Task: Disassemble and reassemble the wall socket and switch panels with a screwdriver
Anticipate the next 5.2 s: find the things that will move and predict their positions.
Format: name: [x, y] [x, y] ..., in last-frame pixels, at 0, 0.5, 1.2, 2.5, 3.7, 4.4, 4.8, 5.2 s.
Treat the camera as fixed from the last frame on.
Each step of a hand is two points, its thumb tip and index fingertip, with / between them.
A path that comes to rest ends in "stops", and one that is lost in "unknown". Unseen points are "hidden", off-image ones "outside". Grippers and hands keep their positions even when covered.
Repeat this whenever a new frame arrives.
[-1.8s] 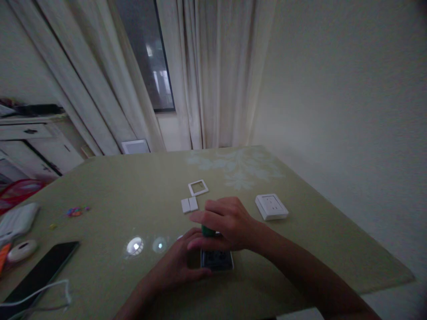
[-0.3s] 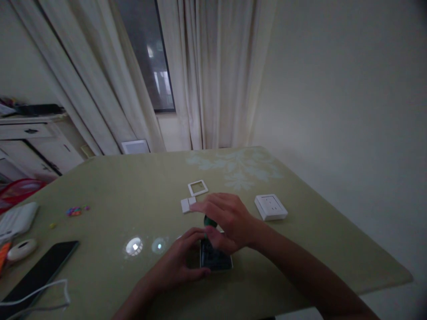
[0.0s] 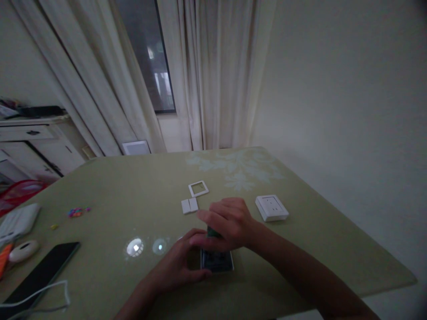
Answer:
green-handled screwdriver: [212, 233] [206, 220] [210, 228] [204, 222] [203, 224] [201, 219] [202, 228] [225, 204]
left hand: [208, 273]/[212, 245] [208, 273]/[213, 240] [208, 272]/[212, 242] [208, 273]/[213, 239] [205, 272]/[210, 235] [204, 273]/[208, 230] [207, 272]/[211, 234] [204, 277]/[211, 235]
right hand: [196, 236]/[194, 217] [201, 227]/[183, 201] [194, 231]/[191, 216] [199, 238]/[192, 224] [193, 242]/[189, 221] [198, 232]/[190, 215] [199, 248]/[194, 229] [225, 204]/[225, 188]

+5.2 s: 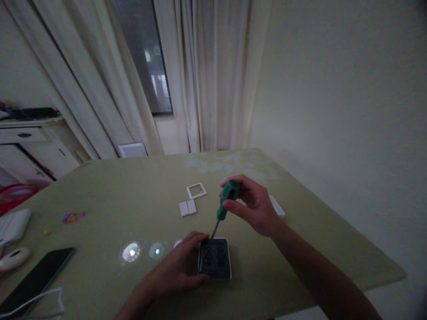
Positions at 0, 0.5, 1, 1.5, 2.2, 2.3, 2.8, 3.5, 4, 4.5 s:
green-handled screwdriver: [223, 206] [242, 230] [235, 228] [236, 223] [249, 224] stops
switch base with dark interior: [215, 259] [219, 258] [219, 259] [216, 262] [217, 261] [217, 261] [217, 263] [216, 266] [219, 266] [220, 265]
left hand: [204, 281]/[209, 238] [224, 283]/[231, 243] [223, 283]/[228, 242] [224, 263]/[224, 231] [201, 189]/[199, 186] [200, 186]/[199, 186] [225, 244]/[225, 248] [226, 256]/[229, 261] [227, 260]/[225, 261] [227, 263]/[223, 262]
right hand: [223, 206]/[223, 190] [224, 215]/[227, 220] [221, 224]/[224, 228] [223, 217]/[226, 222] [235, 201]/[234, 208] stops

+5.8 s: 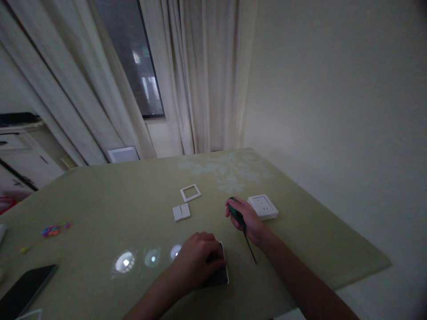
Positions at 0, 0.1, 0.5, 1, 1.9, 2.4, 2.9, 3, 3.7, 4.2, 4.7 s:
green-handled screwdriver: [240, 221] [240, 221] [241, 221] [241, 222] [237, 213] [200, 213] [198, 217] [198, 217] [199, 220] stops
switch base with dark interior: [216, 268] [216, 268] [215, 268] [215, 267] [201, 267] [195, 268] stops
left hand: [223, 265]/[220, 263] [222, 264]/[220, 263] [220, 262]/[218, 263] [221, 262]/[220, 261] [212, 259]/[212, 244] [204, 247]/[204, 246] stops
right hand: [229, 199]/[227, 206] [229, 199]/[227, 206] [229, 199]/[227, 206] [229, 200]/[227, 206] [234, 189]/[229, 199] [196, 188]/[192, 207] [194, 198]/[191, 217] [195, 198]/[191, 216] [199, 203]/[193, 221] stops

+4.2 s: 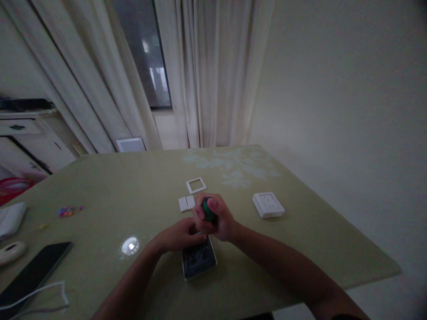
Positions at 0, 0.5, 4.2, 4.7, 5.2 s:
green-handled screwdriver: [209, 214] [209, 214] [207, 221] [206, 223] [206, 224]
right hand: [210, 199]/[203, 216] [211, 198]/[203, 215] [193, 227]/[197, 214] [196, 232]/[188, 219] [200, 234]/[182, 219]

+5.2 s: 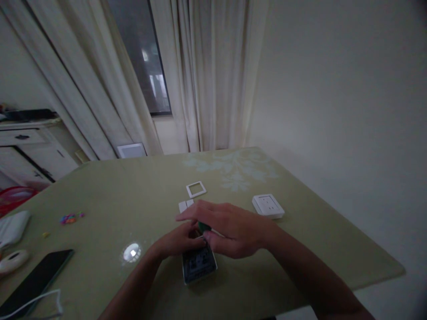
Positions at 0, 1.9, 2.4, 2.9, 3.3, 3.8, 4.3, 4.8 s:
right hand: [198, 237]/[180, 223] [195, 233]/[190, 220] [190, 250]/[188, 233] [204, 232]/[187, 236] [201, 233]/[188, 236] [198, 234]/[197, 219] [205, 233]/[179, 223] [204, 231]/[195, 226]

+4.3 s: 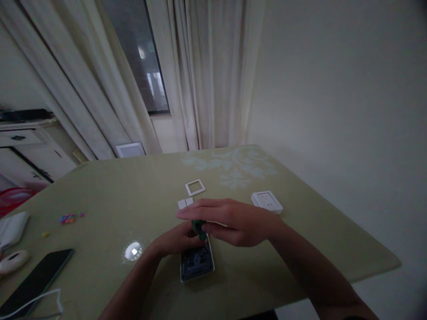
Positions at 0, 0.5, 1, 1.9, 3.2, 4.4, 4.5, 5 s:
green-handled screwdriver: [199, 230] [204, 222] [198, 220] [202, 228] [203, 229] [228, 212] stops
white switch rocker cover: [181, 204] [181, 204] [181, 204] [181, 204] [181, 204] [187, 254] stops
left hand: [207, 242]/[207, 238] [208, 243]/[206, 239] [208, 243]/[205, 242] [207, 243]/[205, 240] [208, 242]/[206, 242] [189, 265]/[193, 245] [190, 267]/[193, 250] [188, 269]/[194, 253]
right hand: [204, 230]/[178, 221] [203, 228]/[194, 223] [193, 224]/[182, 209] [202, 233]/[193, 226] [204, 235]/[196, 227] [230, 191]/[228, 196] stops

